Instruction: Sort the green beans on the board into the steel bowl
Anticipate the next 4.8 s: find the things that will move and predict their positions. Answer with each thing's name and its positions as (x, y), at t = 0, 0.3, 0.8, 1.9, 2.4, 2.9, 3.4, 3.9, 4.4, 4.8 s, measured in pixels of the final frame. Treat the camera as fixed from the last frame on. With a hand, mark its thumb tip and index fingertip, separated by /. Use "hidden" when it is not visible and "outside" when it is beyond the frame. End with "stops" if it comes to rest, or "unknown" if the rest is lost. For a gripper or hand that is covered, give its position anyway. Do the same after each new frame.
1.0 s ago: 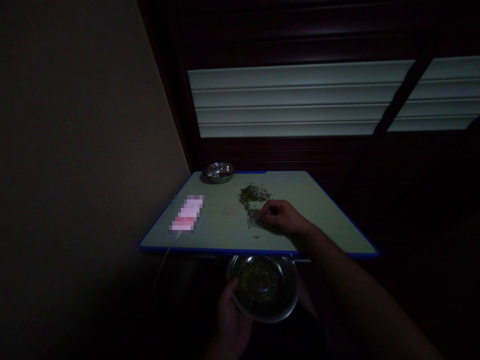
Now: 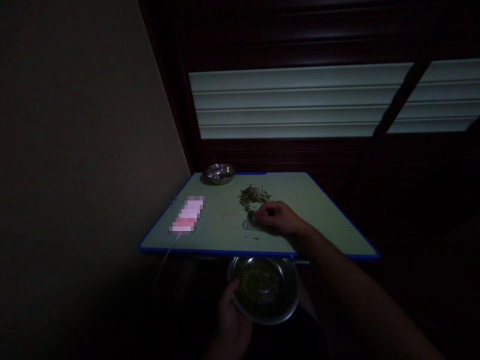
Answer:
clear plastic scraper: (250, 223) (253, 223) (247, 224) (250, 247) (270, 214) stops
right hand: (256, 221)/(258, 220) (259, 222)/(262, 221) (251, 222)/(253, 221) (257, 248)/(257, 244) (275, 210)/(278, 211) (277, 218)/(280, 218) stops

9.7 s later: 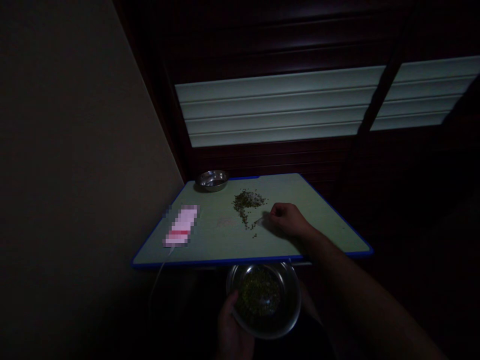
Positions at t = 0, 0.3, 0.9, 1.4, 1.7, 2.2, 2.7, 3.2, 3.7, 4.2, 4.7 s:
clear plastic scraper: (265, 219) (265, 217) (262, 219) (265, 219) (261, 221) (260, 222) stops
right hand: (269, 217)/(273, 219) (271, 215)/(273, 217) (268, 217)/(270, 219) (269, 217)/(271, 219) (266, 219)/(267, 220) (264, 221)/(267, 223) (263, 219)/(265, 220) (261, 220)/(262, 220) (260, 221)/(260, 221) stops

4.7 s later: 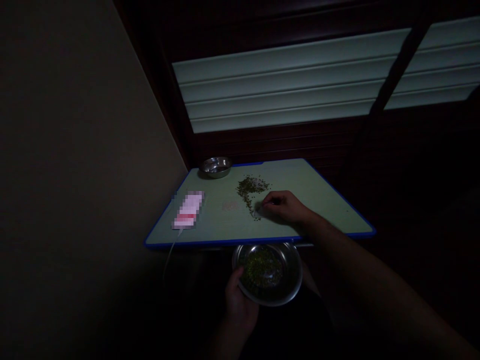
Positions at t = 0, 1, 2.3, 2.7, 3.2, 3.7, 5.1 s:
right hand: (262, 208)/(263, 208) (267, 199)/(266, 200) (267, 204)/(269, 206) (268, 201)/(270, 203) (263, 202)/(263, 203) stops

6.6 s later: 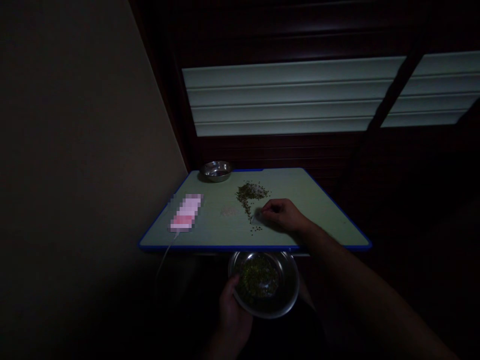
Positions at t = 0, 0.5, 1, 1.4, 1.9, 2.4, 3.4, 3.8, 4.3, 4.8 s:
clear plastic scraper: (258, 214) (257, 213) (254, 220) (252, 223) (253, 231) (252, 238) (264, 207) (265, 207) (264, 205) (261, 209)
right hand: (262, 215)/(263, 215) (261, 213)/(261, 214) (257, 215)/(256, 214) (256, 218)/(252, 216) (255, 227)/(251, 224) (258, 237)/(255, 234) (271, 206)/(273, 207) (272, 206)/(276, 207) (272, 204)/(274, 206) (266, 209)/(270, 210)

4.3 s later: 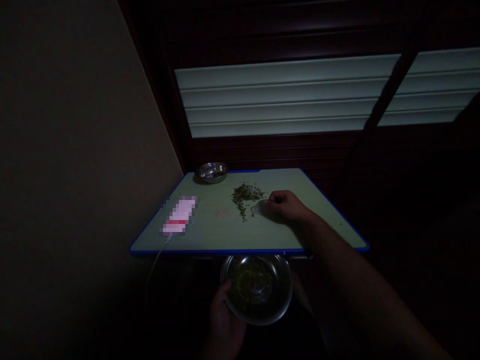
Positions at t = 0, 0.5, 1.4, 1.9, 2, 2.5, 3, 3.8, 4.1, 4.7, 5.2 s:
clear plastic scraper: (259, 207) (256, 211) (257, 215) (257, 215) (256, 216) (255, 216) (255, 218) (255, 216) (254, 217) (256, 212) (253, 213)
right hand: (267, 206)/(270, 207) (262, 211)/(266, 211) (265, 215)/(266, 214) (262, 216)/(265, 214) (262, 216)/(264, 215) (263, 217)/(264, 215) (263, 219)/(265, 216) (262, 218)/(265, 216) (259, 220)/(263, 218) (262, 213)/(267, 213) (257, 214)/(263, 215)

